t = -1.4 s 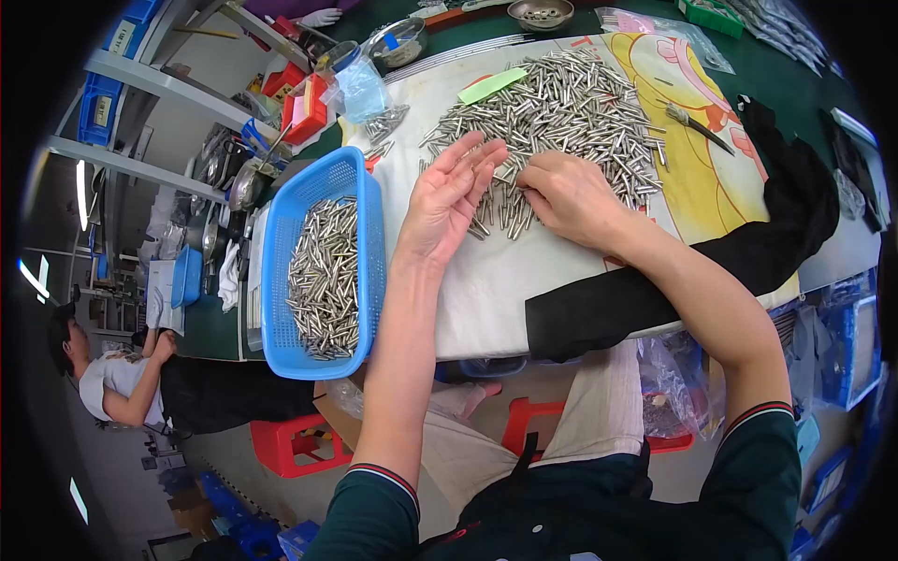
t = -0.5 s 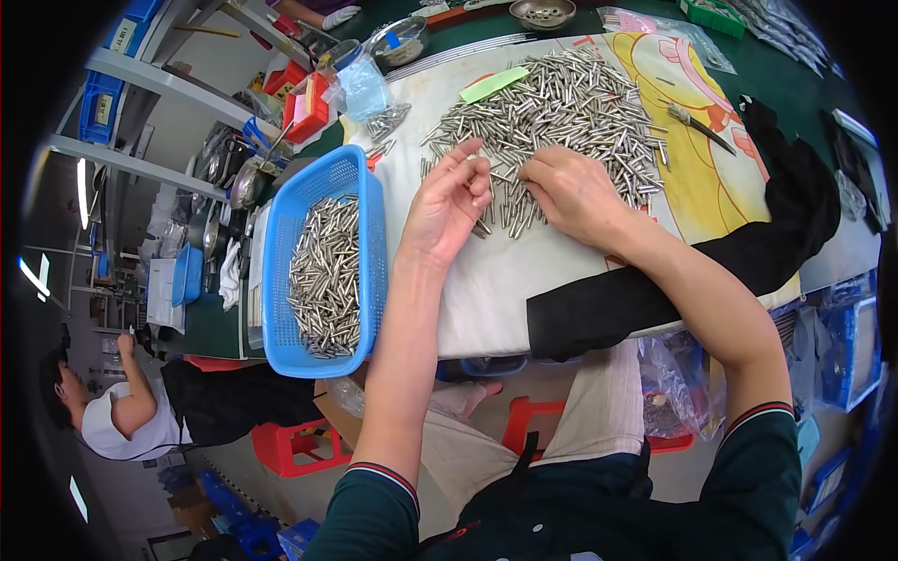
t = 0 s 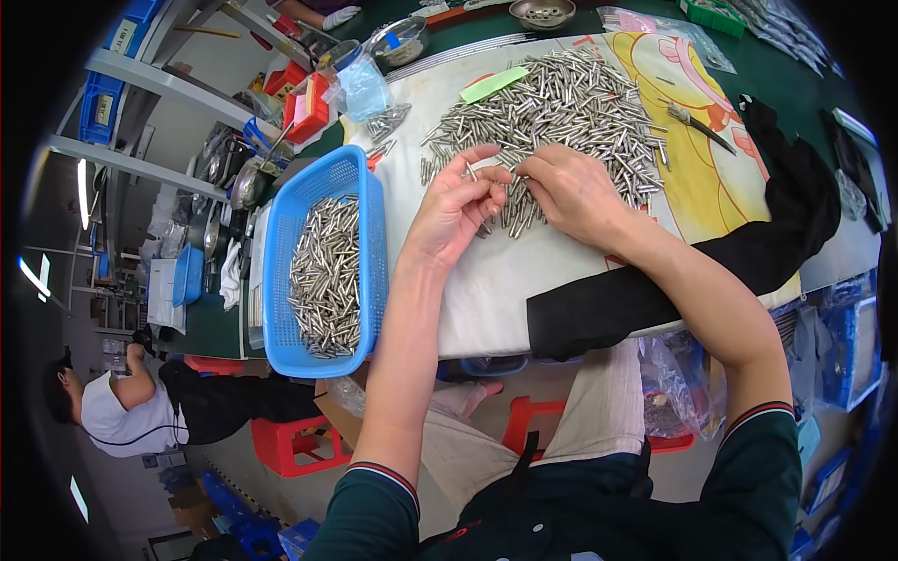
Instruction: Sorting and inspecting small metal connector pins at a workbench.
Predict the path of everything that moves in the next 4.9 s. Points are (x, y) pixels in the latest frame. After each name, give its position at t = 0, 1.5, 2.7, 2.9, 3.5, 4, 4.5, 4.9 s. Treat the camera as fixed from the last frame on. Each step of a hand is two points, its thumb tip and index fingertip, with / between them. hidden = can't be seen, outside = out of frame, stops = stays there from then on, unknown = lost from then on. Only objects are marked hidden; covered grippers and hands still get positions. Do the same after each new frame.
first small bunch of metal pins: (470, 174) (479, 203) hidden hidden hidden (507, 218) (505, 206) (464, 170)
left hand: (487, 180)/(490, 151) (490, 201)/(486, 199) (494, 211)/(501, 198) (498, 219)/(502, 207) (516, 215)/(501, 209) (506, 221)/(503, 213) (508, 211)/(504, 207) (453, 159)/(466, 163)

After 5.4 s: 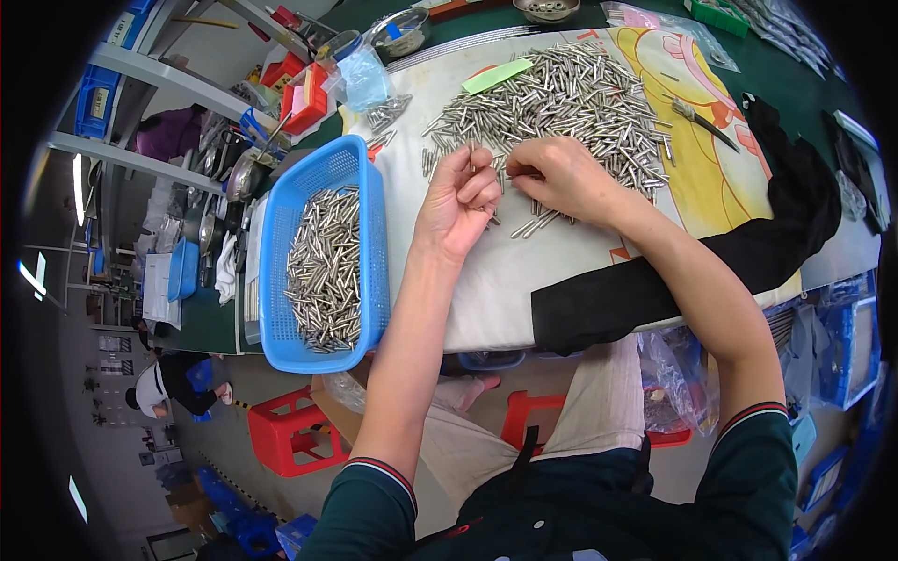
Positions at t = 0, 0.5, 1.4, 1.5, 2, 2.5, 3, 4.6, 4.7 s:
first small bunch of metal pins: (473, 151) (517, 158) (510, 156) (511, 156) (512, 158) (513, 159) (514, 157) (552, 139) (551, 139)
left hand: (459, 149)/(468, 147) (512, 161)/(523, 157) (500, 162)/(505, 144) (504, 162)/(506, 145) (504, 164)/(508, 148) stops
right hand: (520, 180)/(518, 174) (530, 154)/(534, 151) (510, 165)/(520, 156) (511, 164)/(520, 156) (511, 170)/(523, 158) (513, 171)/(523, 158) (516, 168)/(520, 154) (534, 118)/(565, 154) (532, 119)/(563, 154)

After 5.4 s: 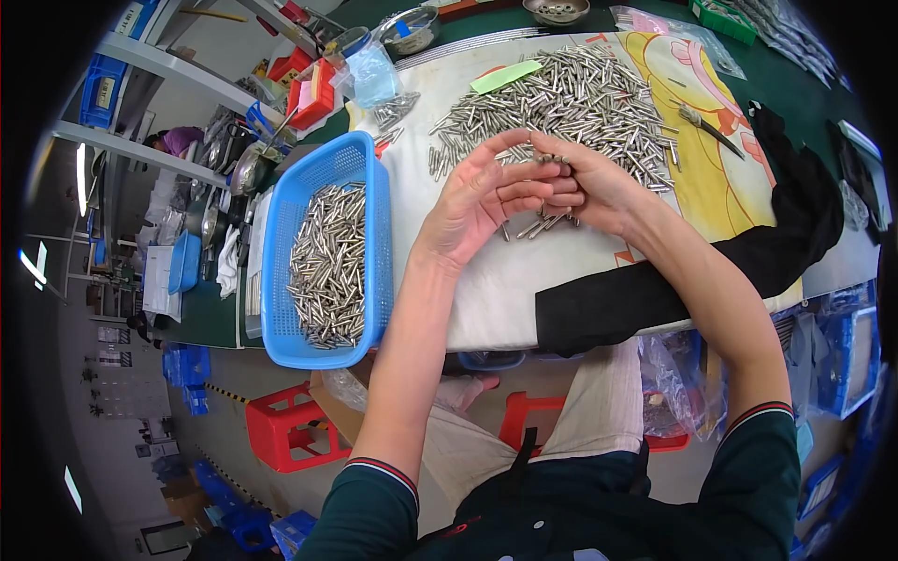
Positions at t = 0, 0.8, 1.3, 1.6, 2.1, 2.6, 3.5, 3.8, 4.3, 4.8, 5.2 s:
first small bunch of metal pins: (553, 160) (532, 137) (504, 144) (483, 150) (336, 222) hidden hidden hidden hidden hidden hidden
left hand: (492, 160)/(519, 136) (502, 154)/(515, 140) (500, 144)/(503, 161) (515, 158)/(506, 168) (525, 154)/(510, 178) (496, 138)/(497, 156) (529, 199)/(506, 165) (519, 188)/(512, 172) (504, 183)/(504, 178) (495, 241)/(491, 238) (480, 254)/(473, 247)
right hand: (532, 132)/(551, 167) (536, 137)/(555, 181) (554, 150)/(576, 177) (474, 125)/(508, 155) (310, 213)/(346, 206) (557, 110)/(579, 117) (538, 175)/(524, 149) (547, 168)/(544, 155) (546, 163)/(551, 155) (523, 231)/(525, 218) (524, 211)/(516, 196)

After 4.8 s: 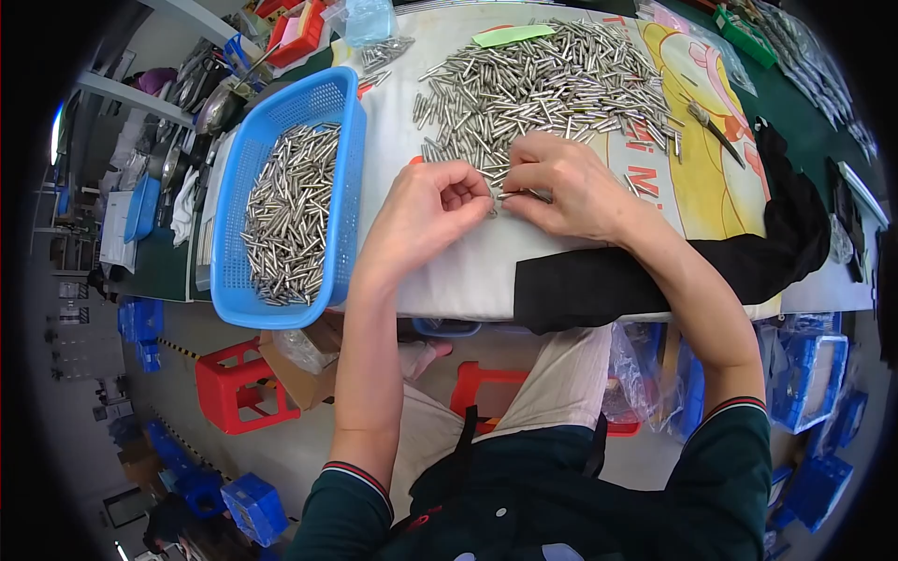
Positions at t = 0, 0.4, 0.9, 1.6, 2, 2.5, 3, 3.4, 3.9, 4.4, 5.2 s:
left hand: (480, 202)/(474, 199) (459, 214)/(453, 206) (478, 200)/(464, 205) (462, 220)/(464, 212) (441, 231)/(442, 227) (442, 199)/(439, 198) (454, 173)/(446, 176) (440, 185)/(437, 183) (433, 200)/(433, 191) (425, 213)/(428, 207) (508, 120)/(512, 103)
right hand: (512, 196)/(516, 182) (518, 175)/(510, 158) (506, 193)/(504, 185) (521, 206)/(521, 203) (557, 126)/(558, 114) (544, 166)/(542, 158) (568, 154)/(570, 148) (567, 173)/(574, 172) (572, 181)/(567, 181) (574, 186)/(573, 184) (548, 126)/(549, 114)

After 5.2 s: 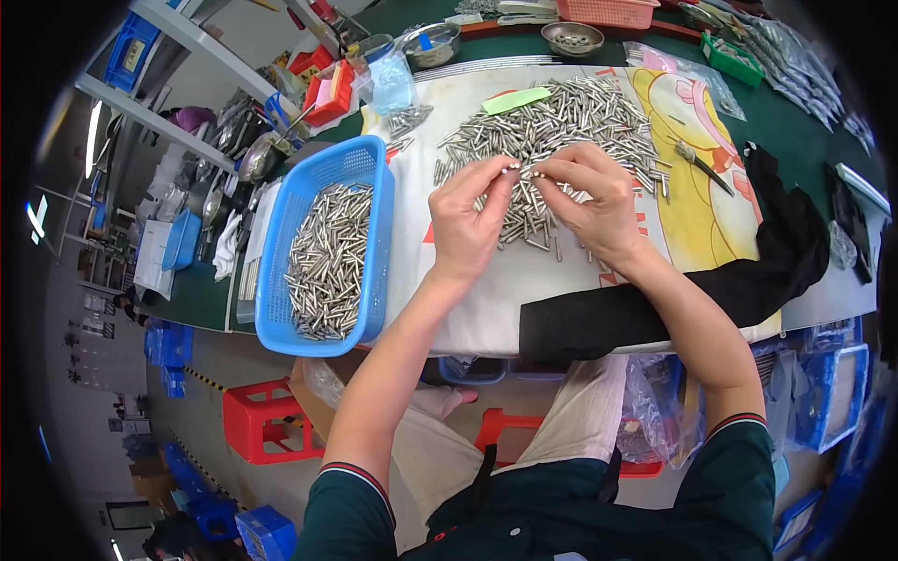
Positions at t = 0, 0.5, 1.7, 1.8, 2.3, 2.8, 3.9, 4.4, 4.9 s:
second small bunch of metal pins: (511, 168) (490, 154) (510, 172) (504, 165) (465, 155) (498, 164) (493, 158) (497, 160) (506, 162)
left hand: (507, 181)/(509, 166) (494, 163)/(500, 152) (512, 177)/(514, 170) (503, 169)/(508, 163) (452, 156)/(466, 147) (488, 164)/(500, 159) (494, 164)/(505, 162) (500, 165)/(509, 159) (505, 170)/(514, 164)
right hand: (539, 183)/(538, 173) (551, 213)/(549, 204) (524, 194)/(522, 185) (529, 195)/(527, 186) (551, 243)/(553, 240) (561, 249)/(558, 245) (556, 242)/(561, 241) (561, 227)/(563, 227) (556, 238)/(553, 235)

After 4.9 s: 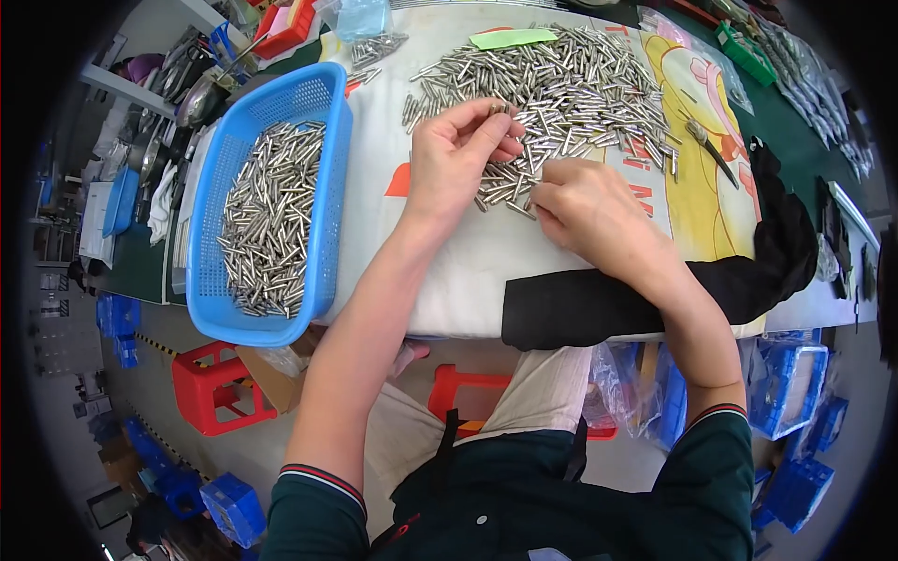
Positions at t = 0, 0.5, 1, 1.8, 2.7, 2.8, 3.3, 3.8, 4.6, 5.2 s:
second small bunch of metal pins: (502, 109) (531, 132) (538, 134) (535, 135) (542, 141) (541, 141) (539, 139) (537, 145) (537, 141) (529, 139)
left hand: (502, 119)/(512, 113) (525, 140)/(534, 128) (523, 143)/(537, 129) (523, 142)/(534, 127) (529, 147)/(544, 132) (530, 147)/(545, 133) (529, 146)/(543, 133) (527, 150)/(545, 140) (522, 144)/(535, 131) (517, 148)/(526, 137)
right hand: (552, 208)/(549, 204) (544, 144)/(543, 129) (549, 145)/(550, 116) (549, 153)/(557, 101) (554, 154)/(576, 88) (554, 154)/(577, 87) (555, 150)/(582, 87) (545, 158)/(580, 91) (539, 156)/(546, 127) (538, 150)/(539, 136)

